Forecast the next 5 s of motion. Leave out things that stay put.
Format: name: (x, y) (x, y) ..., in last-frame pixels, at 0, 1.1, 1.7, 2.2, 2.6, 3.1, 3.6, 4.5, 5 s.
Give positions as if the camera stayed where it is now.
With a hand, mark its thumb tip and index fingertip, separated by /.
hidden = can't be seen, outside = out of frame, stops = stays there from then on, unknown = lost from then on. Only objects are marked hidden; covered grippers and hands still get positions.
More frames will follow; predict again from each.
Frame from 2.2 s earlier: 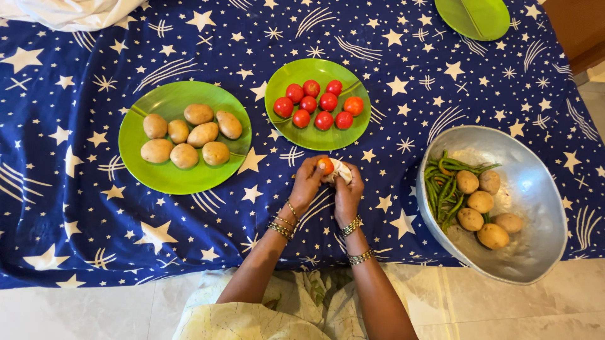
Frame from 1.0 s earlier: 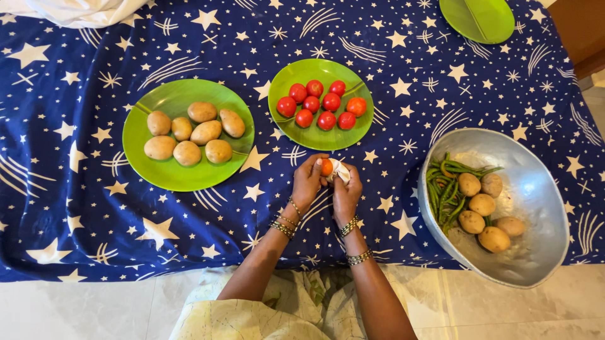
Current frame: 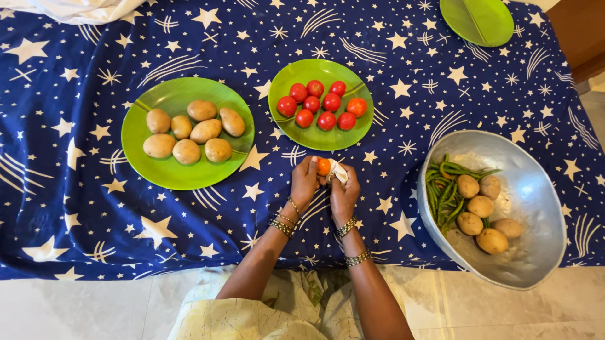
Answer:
left hand: (316, 158)/(325, 163) (315, 157)/(325, 163) (314, 157)/(325, 163) (315, 157)/(325, 163) (318, 158)/(326, 161) (324, 175)/(331, 157) (325, 173)/(324, 153) (331, 174)/(325, 160) (326, 172)/(325, 155)

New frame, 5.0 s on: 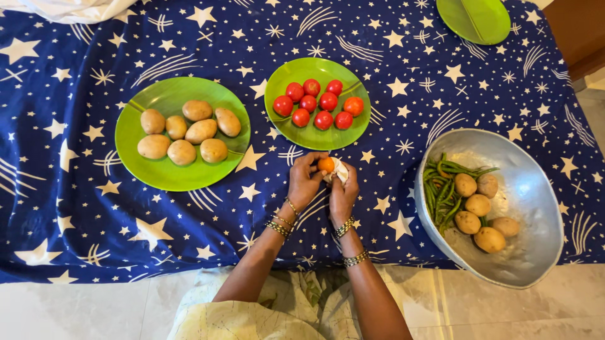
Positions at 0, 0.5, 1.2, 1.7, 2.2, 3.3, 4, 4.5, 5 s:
left hand: (324, 171)/(323, 154) (324, 171)/(322, 162) (322, 168)/(323, 157) (322, 166)/(324, 155) (319, 173)/(329, 159) (329, 173)/(329, 159) (334, 174)/(330, 155) (333, 176)/(339, 157) (324, 172)/(325, 151)

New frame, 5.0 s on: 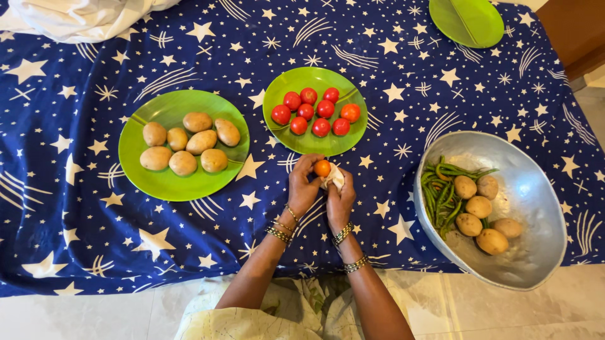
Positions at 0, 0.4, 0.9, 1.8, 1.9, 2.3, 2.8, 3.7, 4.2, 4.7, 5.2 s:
left hand: (323, 178)/(322, 157) (327, 177)/(323, 160) (327, 178)/(327, 164) (323, 182)/(328, 175) (327, 183)/(330, 173) (329, 181)/(328, 164) (327, 180)/(328, 164) (326, 185)/(329, 171) stops
right hand: (332, 179)/(336, 169) (332, 179)/(335, 169) (333, 180)/(335, 169) (334, 181)/(336, 170) (334, 181)/(337, 170) (334, 181)/(337, 169) (333, 180)/(337, 170) (331, 188)/(328, 175) (330, 187)/(325, 176) (339, 186)/(336, 173) (339, 185)/(337, 171)

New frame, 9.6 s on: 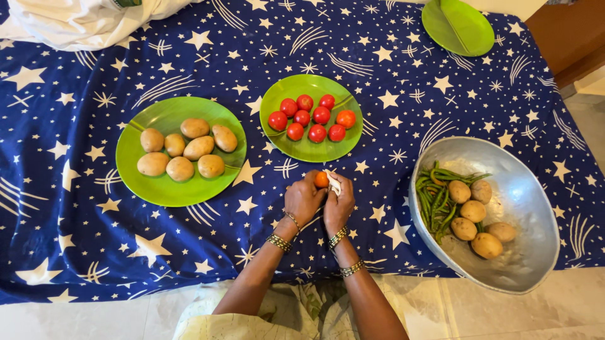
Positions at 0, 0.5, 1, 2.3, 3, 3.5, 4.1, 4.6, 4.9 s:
small orange-red tomato: (321, 179) (320, 181) (320, 177) (306, 174) (311, 179) stops
small white wiping cloth: (334, 183) (333, 183) (333, 183) (309, 192) (324, 186) (322, 188) (324, 189) (312, 184) (321, 186)
left hand: (326, 190)/(319, 178) (323, 183)/(316, 177) (315, 174)/(323, 175) (297, 167)/(310, 173) (301, 168)/(312, 185) (299, 168)/(312, 183) (303, 170)/(315, 183) (295, 166)/(314, 177) (307, 168)/(314, 182)
right hand: (335, 190)/(333, 176) (334, 189)/(332, 176) (331, 188)/(332, 173) (313, 197)/(312, 187) (321, 189)/(320, 176) (323, 191)/(319, 176) (325, 191)/(320, 175) (313, 195)/(308, 182) (322, 191)/(320, 176)

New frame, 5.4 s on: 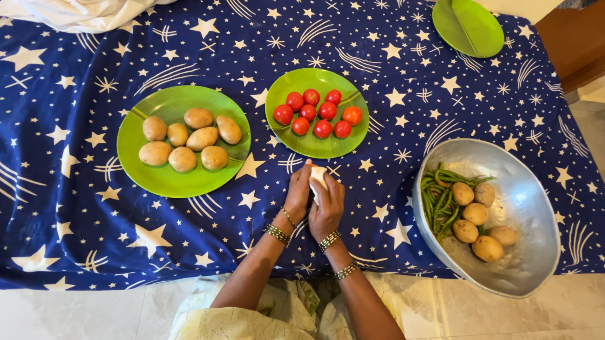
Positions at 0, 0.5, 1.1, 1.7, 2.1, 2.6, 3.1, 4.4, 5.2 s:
small white wiping cloth: (318, 179) (326, 181) (314, 178) (330, 183) (322, 177) (335, 180) (332, 179) (339, 179) (332, 177)
left hand: (307, 162)/(319, 170) (310, 162)/(319, 175) (308, 163)/(319, 172) (316, 166)/(320, 174) (319, 172)/(327, 164) (325, 174)/(332, 168) (328, 182)/(329, 161) (327, 188)/(327, 169) (323, 187)/(322, 168)
right hand: (318, 193)/(315, 178) (327, 187)/(324, 172) (311, 194)/(308, 180) (329, 187)/(327, 172) (320, 190)/(317, 175) (334, 188)/(332, 174) (333, 188)/(332, 173) (342, 186)/(344, 171) (336, 188)/(333, 172)

